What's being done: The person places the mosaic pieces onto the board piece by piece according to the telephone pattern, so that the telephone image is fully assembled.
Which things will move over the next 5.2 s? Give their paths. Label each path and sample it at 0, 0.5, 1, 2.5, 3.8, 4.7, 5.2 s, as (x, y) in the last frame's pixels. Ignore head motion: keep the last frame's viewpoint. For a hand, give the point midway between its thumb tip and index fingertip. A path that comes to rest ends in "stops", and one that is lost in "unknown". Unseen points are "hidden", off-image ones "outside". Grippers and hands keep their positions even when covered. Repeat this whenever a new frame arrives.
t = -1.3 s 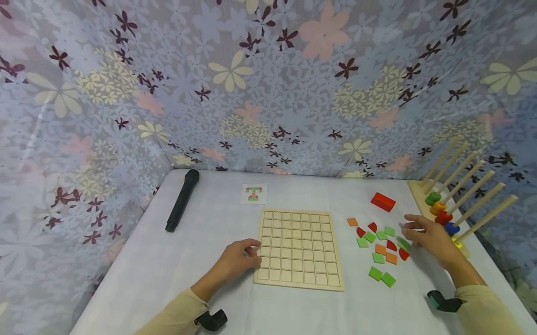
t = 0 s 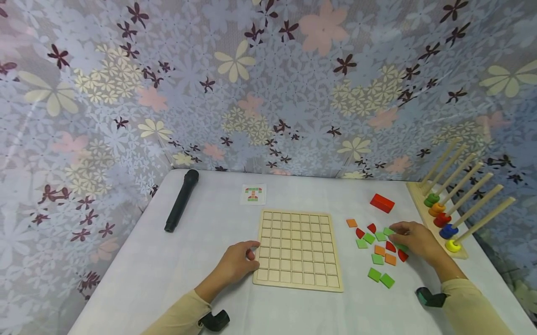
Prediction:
light green square tile: (388, 232) (392, 228) (364, 214) (317, 235) stops
right hand: (394, 232) (397, 226) (368, 212) (323, 234) (323, 235) (375, 208) (375, 228)

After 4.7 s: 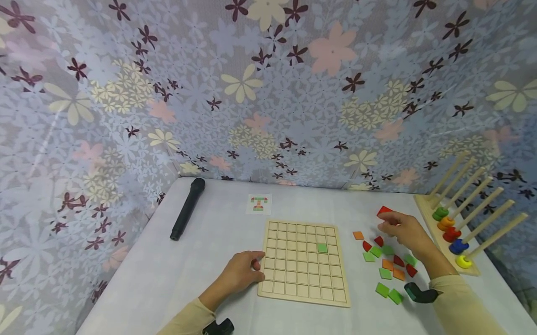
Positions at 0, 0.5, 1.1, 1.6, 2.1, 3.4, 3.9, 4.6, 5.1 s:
red quarter-circle tile: (379, 241) (377, 241) (379, 238) (386, 227) (368, 216) (320, 237) stops
right hand: (381, 220) (381, 240) (381, 239) (390, 219) (374, 211) (328, 237) (329, 239) (381, 219) (384, 244)

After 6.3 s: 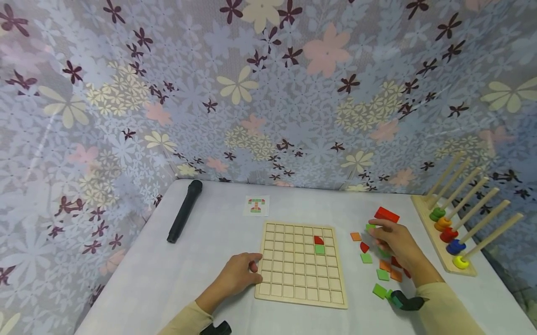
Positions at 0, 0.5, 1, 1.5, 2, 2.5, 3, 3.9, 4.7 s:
green square tile: (370, 227) (346, 217) (316, 223) (310, 235) stops
right hand: (374, 224) (352, 215) (323, 221) (315, 234) (315, 239) (315, 239) (325, 232) (403, 271) (393, 298)

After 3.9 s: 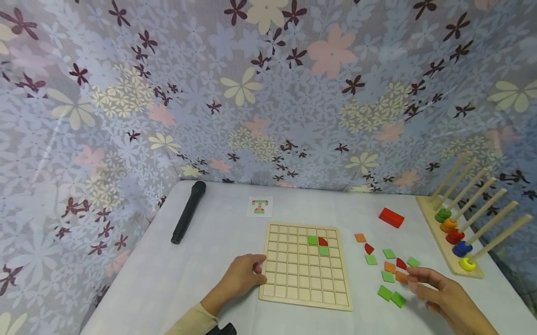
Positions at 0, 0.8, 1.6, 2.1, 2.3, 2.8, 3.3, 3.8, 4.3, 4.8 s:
green square tile: (398, 300) (398, 300) (408, 281) (366, 253) (339, 243) (310, 232) (304, 237) stops
right hand: (408, 273) (397, 301) (400, 278) (366, 250) (341, 241) (313, 231) (307, 237) (308, 238) (342, 232) (391, 266)

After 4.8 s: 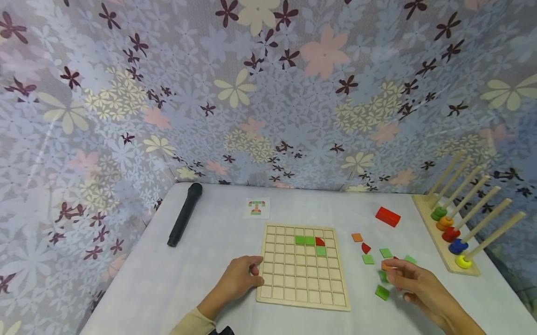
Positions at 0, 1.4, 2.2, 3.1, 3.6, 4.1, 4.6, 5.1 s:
green square tile: (382, 292) (381, 287) (359, 260) (321, 232) (308, 222) (292, 234) (290, 239) (290, 240)
right hand: (388, 265) (381, 285) (361, 256) (326, 231) (313, 222) (298, 231) (296, 238) (337, 232)

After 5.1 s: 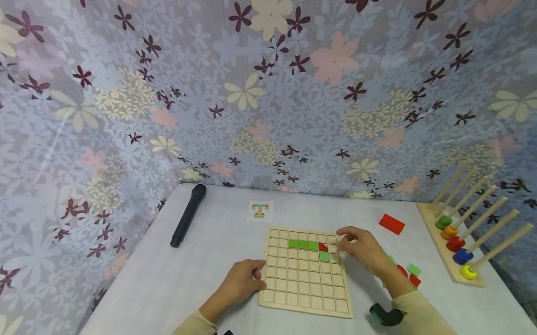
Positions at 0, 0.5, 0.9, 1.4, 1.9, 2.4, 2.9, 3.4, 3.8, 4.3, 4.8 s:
red quarter-circle tile: (369, 254) (369, 254) (367, 255) (367, 252) (364, 235) (342, 224) (310, 223) (286, 235) (283, 241) stops
right hand: (341, 238) (374, 250) (374, 253) (371, 249) (365, 232) (346, 222) (315, 221) (291, 234) (288, 242) (289, 241) (304, 236)

